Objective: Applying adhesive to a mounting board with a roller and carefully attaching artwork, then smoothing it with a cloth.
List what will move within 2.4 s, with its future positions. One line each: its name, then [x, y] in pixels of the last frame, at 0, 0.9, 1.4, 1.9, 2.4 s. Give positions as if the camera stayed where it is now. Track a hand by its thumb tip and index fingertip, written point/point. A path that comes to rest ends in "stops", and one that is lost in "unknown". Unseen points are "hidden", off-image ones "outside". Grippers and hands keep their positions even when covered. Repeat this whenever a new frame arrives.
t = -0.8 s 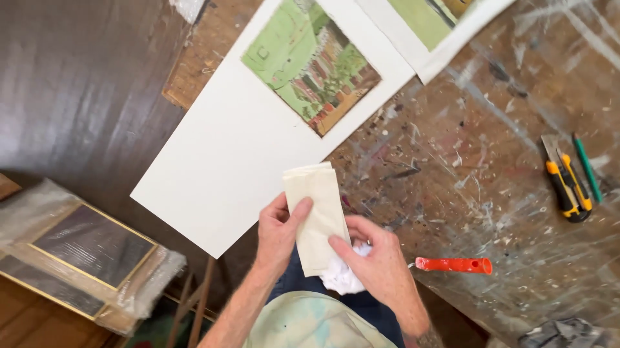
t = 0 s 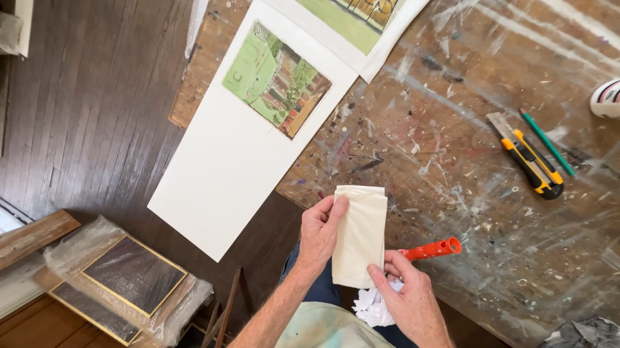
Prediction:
folded cream cloth: [359, 236] outside [565, 268] [549, 294] [549, 294]
crumpled white rag: [376, 304] [578, 336] [544, 294] [561, 276] [579, 294]
right hand: [370, 269]/[370, 266] [598, 306]/[598, 303] [540, 265]/[538, 262] [574, 283]/[586, 265] [599, 283]/outside

